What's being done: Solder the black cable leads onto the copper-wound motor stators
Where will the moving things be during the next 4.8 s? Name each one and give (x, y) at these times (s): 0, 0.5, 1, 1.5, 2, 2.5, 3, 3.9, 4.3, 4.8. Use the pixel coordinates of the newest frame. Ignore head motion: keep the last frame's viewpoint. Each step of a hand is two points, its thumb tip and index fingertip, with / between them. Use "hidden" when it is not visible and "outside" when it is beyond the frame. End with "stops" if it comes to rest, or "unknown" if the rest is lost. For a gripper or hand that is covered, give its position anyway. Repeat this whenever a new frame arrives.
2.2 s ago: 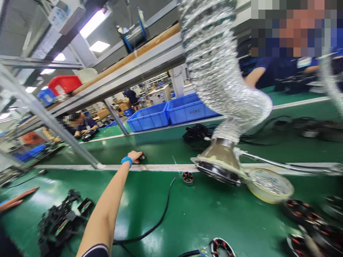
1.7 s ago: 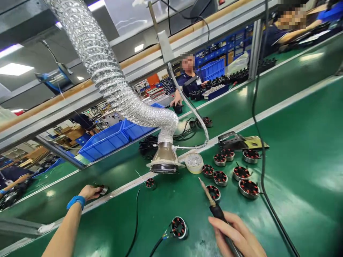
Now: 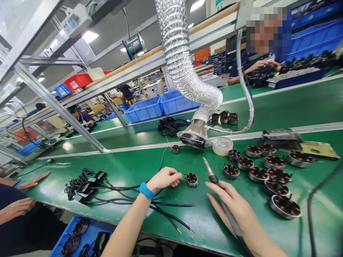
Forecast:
soldering iron: (221, 194) (197, 176) (199, 176) (200, 177) (198, 174) (196, 176) (198, 175) (196, 181) (201, 174) (224, 179)
copper-wound motor stator: (192, 179) (193, 178) (194, 179) (195, 178) (193, 178) (193, 179) (193, 179) (185, 163) (183, 158) (178, 153)
black cable with leads: (155, 194) (159, 186) (160, 184) (137, 186) (136, 192) (135, 191) (136, 191) (135, 187) (131, 187) (141, 184)
left hand: (183, 173)/(180, 180) (189, 175)/(185, 179) (192, 176)/(186, 181) (192, 174)/(189, 179) (191, 176)/(188, 182) (188, 180)/(185, 181) (190, 178)/(185, 185) (187, 173)/(186, 179) (176, 153)/(176, 158) (176, 141)/(173, 142)
right hand: (213, 194)/(206, 182) (191, 181)/(186, 170) (195, 182)/(189, 170) (195, 181)/(190, 169) (192, 175)/(187, 168) (192, 175)/(186, 169) (193, 174)/(188, 169) (193, 180)/(184, 174) (196, 174)/(192, 168) (217, 174)/(216, 168)

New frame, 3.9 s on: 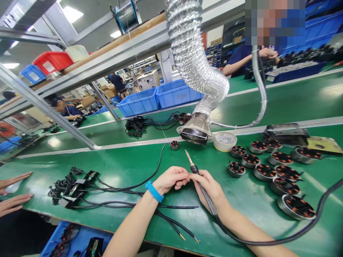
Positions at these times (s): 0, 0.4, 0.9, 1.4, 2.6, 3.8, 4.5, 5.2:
soldering iron: (200, 183) (207, 175) (234, 182) (238, 178) (206, 180) (206, 177) (206, 178) (203, 176)
copper-wound motor stator: (186, 161) (183, 156) (178, 150) stops
black cable with leads: (163, 217) (163, 217) (163, 217) (163, 217) (163, 217) (163, 217) (134, 204) (125, 194)
thin solder wire: (164, 133) (164, 133) hidden hidden (161, 137) (156, 126) stops
left hand: (190, 174)/(188, 180) (175, 151)/(176, 156) (175, 137)/(171, 138) (171, 130)/(169, 133) (189, 165)/(187, 177) (191, 195)/(187, 194) (170, 219)/(169, 213) (178, 181)/(177, 183)
right hand: (196, 181)/(186, 175) (200, 175)/(197, 168) (226, 175)/(226, 169) (234, 177)/(229, 166) (194, 182)/(195, 170) (191, 178)/(196, 167) (191, 180)/(195, 167) (192, 178)/(193, 167)

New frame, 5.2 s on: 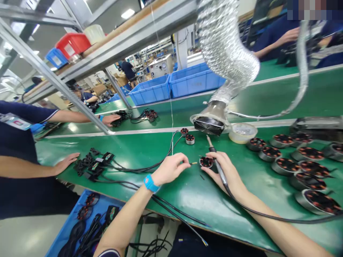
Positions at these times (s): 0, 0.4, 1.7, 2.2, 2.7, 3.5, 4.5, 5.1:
soldering iron: (218, 164) (222, 163) (217, 160) (236, 157) (236, 161) (238, 158) (243, 157) (217, 160)
black cable with leads: (142, 172) (150, 172) (149, 170) (154, 171) stops
thin solder wire: (171, 114) (171, 114) (180, 111) (177, 111) (176, 113) (177, 114) stops
left hand: (191, 167)/(190, 168) (203, 159)/(202, 159) (201, 161)/(199, 165) (196, 155)/(196, 158) (197, 155)/(197, 159) stops
right hand: (205, 165)/(207, 156) (208, 160)/(208, 152) (204, 157)/(206, 151) (219, 151)/(215, 148) (220, 154)/(214, 156) (222, 150)/(216, 155) (227, 148)/(219, 153) (207, 155)/(203, 148)

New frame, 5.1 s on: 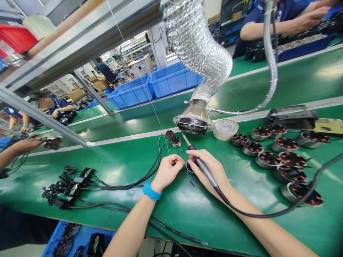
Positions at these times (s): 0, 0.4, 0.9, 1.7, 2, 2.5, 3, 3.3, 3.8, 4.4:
soldering iron: (202, 164) (197, 166) (198, 166) (226, 177) (226, 178) (229, 175) (228, 175) (211, 172) (192, 170) (191, 176)
black cable with leads: (138, 187) (134, 187) (135, 188) (134, 187) (134, 187) (135, 188) (135, 188) (134, 188) (130, 188) (131, 190)
left hand: (184, 161)/(184, 166) (185, 162)/(185, 167) (183, 163)/(183, 165) (183, 165)/(184, 169) (183, 165)/(184, 168) (182, 165)/(184, 169) (182, 164)/(183, 168) (183, 164)/(184, 167) (187, 165)/(184, 170) (186, 169)/(184, 173)
right hand: (192, 160)/(187, 153) (190, 162)/(182, 156) (190, 164)/(184, 156) (203, 167)/(198, 170) (201, 167)/(197, 169) (207, 165)/(201, 166) (206, 164)/(201, 167) (196, 163)/(191, 158) (188, 167)/(179, 158) (189, 175)/(177, 167)

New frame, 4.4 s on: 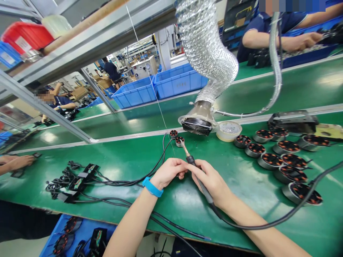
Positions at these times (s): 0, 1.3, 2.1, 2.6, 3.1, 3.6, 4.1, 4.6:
soldering iron: (197, 173) (240, 184) (239, 181) (211, 169) (206, 163) (216, 167) (215, 168) (213, 167)
copper-wound motor stator: hidden (197, 167) (197, 167) (197, 167) (201, 165) (208, 167) (207, 167) (205, 168)
black cable with leads: (138, 185) (141, 185) (142, 185) (142, 185) (139, 187) (172, 180) (174, 189) (178, 186)
thin solder wire: (163, 118) (164, 119) (168, 120) (168, 120) (177, 111) (195, 110) stops
left hand: (192, 167)/(189, 171) (192, 167)/(191, 170) (193, 166)/(191, 170) (193, 166)/(191, 170) (188, 165)/(187, 168) (195, 157)/(198, 159) (209, 169)/(201, 175) (213, 169)/(203, 175)
right hand: (195, 173)/(183, 165) (221, 172)/(215, 173) (220, 169)/(213, 169) (200, 170)/(199, 154) (205, 170)/(197, 159) (215, 171)/(205, 161) (215, 172)/(205, 163) (210, 173)/(206, 163)

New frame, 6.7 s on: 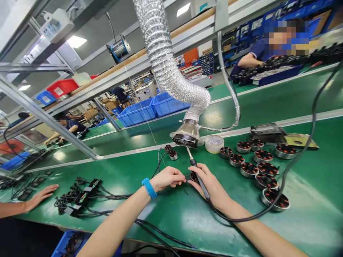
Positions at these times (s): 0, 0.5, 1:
soldering iron: (198, 175) (193, 181) (200, 179)
copper-wound motor stator: (195, 176) (186, 175) (168, 151)
black cable with leads: (126, 198) (134, 195) (122, 199)
left hand: (188, 178)/(185, 183) (183, 174)/(183, 178) (170, 154)/(170, 157)
right hand: (192, 179)/(189, 169) (190, 179)/(183, 175) (199, 178)/(191, 173)

